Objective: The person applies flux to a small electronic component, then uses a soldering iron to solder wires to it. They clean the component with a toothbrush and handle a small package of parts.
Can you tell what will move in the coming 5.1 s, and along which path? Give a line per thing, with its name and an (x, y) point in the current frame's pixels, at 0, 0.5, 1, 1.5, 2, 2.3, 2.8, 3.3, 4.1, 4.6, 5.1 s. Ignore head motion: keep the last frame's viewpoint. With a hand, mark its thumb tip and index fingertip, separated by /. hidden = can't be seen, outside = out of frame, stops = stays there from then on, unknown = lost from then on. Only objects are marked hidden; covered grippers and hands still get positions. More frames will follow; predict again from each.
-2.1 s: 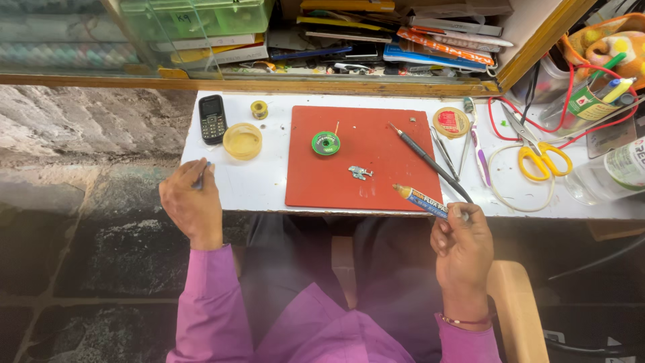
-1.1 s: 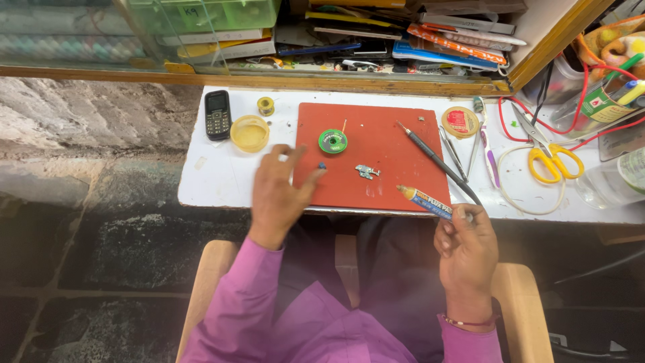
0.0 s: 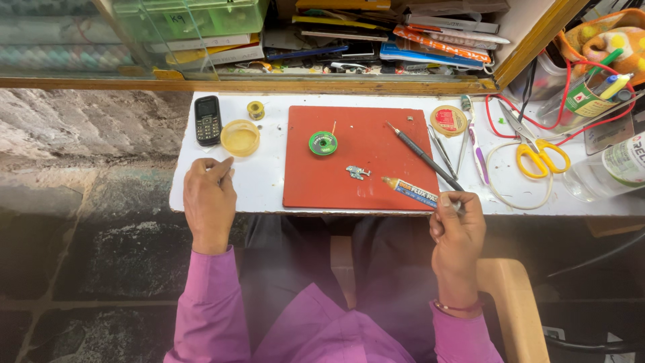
flux paste tube: (419, 194) (406, 189) (405, 188) (406, 188) (400, 187) (400, 186) (400, 185) (401, 184) (400, 188) stops
left hand: (230, 172)/(232, 159) (228, 169)/(222, 152) (355, 177)/(351, 163) (356, 172)/(354, 170) stops
right hand: (444, 197)/(445, 201) (427, 192)/(429, 195) (427, 191)/(429, 193) (426, 195)/(428, 196) (422, 194)/(425, 194) (420, 194)/(423, 193) (418, 194)/(424, 194) (418, 194)/(423, 195) (417, 197)/(422, 197) (416, 196)/(422, 196) (411, 197)/(416, 198)

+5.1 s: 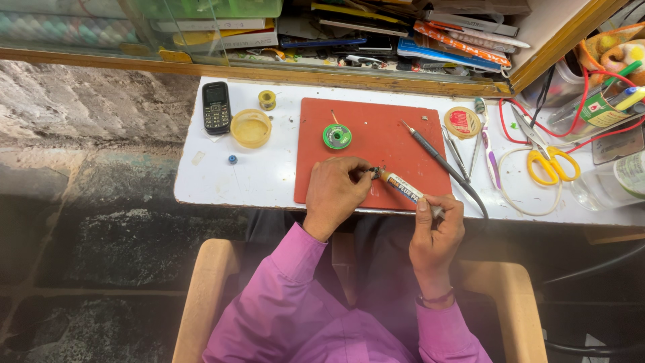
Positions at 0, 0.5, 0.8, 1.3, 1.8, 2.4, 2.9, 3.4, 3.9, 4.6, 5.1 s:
flux paste tube: (409, 192) (411, 190) (460, 183) (521, 157) (512, 154) stops
soldering iron: (433, 152) (433, 152) (433, 152) (433, 152) (440, 160) (441, 189) (455, 183) (470, 241) (518, 259) (493, 246) (443, 216)
green spool of solder wick: (337, 137) (337, 137) (337, 137) (337, 137) (337, 137) (337, 137) (337, 137) (337, 137) (339, 139) (350, 167) (358, 162)
left hand: (370, 173)/(368, 170) (369, 174)/(367, 169) (367, 173)/(366, 170) (365, 173)/(363, 168) (366, 172)/(363, 171) (460, 208)/(465, 211) (464, 205)/(479, 222) (489, 270)/(461, 294) (357, 146)/(322, 128) (363, 169)/(360, 162) (373, 171)/(365, 169)
right hand: (423, 201)/(428, 202) (424, 199)/(430, 199) (485, 195)/(482, 196) (510, 168)/(520, 156) (448, 185)/(461, 173) (455, 233)/(463, 221) (447, 270)/(453, 236) (457, 267)/(461, 240) (511, 266)/(506, 246) (470, 240)/(482, 235) (422, 207)/(427, 199)

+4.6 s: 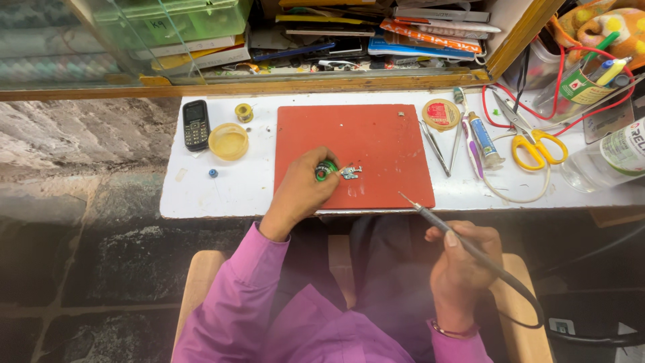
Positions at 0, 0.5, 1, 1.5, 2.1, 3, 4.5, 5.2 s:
soldering iron: (459, 238) (413, 211) (408, 207) (408, 206) (406, 199) stops
green spool of solder wick: (324, 169) (336, 164) (343, 164) (346, 164) (346, 163) (340, 163) stops
left hand: (338, 170)/(335, 164) (352, 171)/(344, 170) (348, 174)/(343, 174) (346, 174)/(343, 174) stops
right hand: (450, 234)/(461, 227) (401, 204)/(405, 195) (394, 198)/(397, 189) (392, 197)/(395, 188) (393, 189)/(394, 184) stops

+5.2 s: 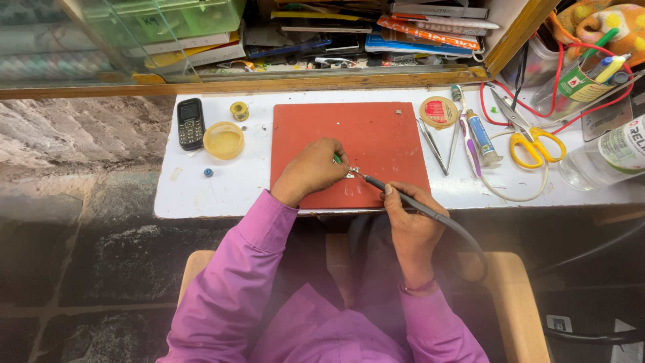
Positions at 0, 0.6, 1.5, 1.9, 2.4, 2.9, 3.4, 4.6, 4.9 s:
left hand: (345, 170)/(340, 168) (344, 170)/(342, 166) (342, 168)/(343, 167) (344, 168)/(341, 168) (343, 168)/(340, 168) (343, 165)/(341, 166) (342, 162)/(339, 162) (341, 157)/(341, 160) (341, 157)/(341, 159)

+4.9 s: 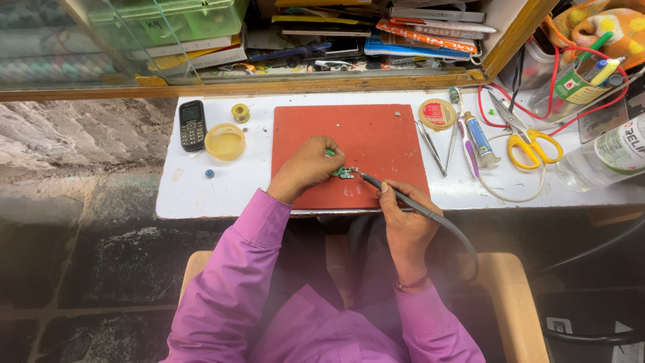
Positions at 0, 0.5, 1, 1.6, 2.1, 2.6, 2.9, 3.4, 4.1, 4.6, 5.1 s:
soldering iron: (402, 198) (402, 197) (402, 198) (402, 199) (403, 198) (417, 197) (420, 197) (415, 200) (408, 199) stops
left hand: (340, 159)/(340, 161) (341, 159)/(341, 162) (342, 161)/(341, 163) (341, 159)/(341, 161) (339, 157)/(340, 158) (337, 160)/(340, 158) (341, 164)/(342, 161) (348, 167)/(346, 165) (350, 173)/(344, 170) (347, 170)/(344, 168) (344, 164)/(344, 162)
right hand: (386, 186)/(388, 180) (386, 186)/(389, 180) (388, 186)/(390, 181) (387, 186)/(391, 181) (385, 184)/(388, 180) (406, 186)/(409, 181) (413, 188)/(416, 183) (404, 190)/(407, 184) (394, 190)/(397, 183) stops

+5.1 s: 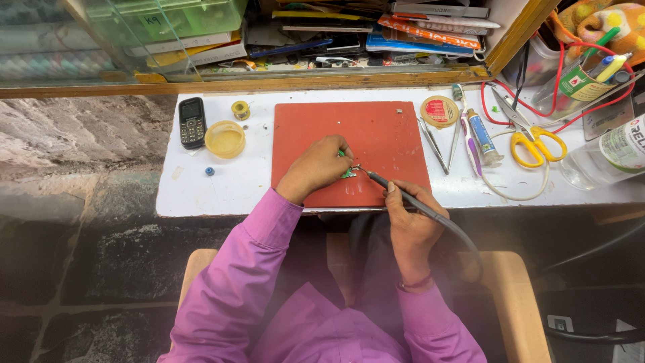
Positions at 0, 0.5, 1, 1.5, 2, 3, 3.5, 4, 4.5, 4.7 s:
right hand: (394, 185)/(398, 180) (394, 183)/(396, 179) (394, 183)/(395, 179) (393, 181)/(395, 178) (408, 180)/(411, 176) (398, 183)/(401, 178) stops

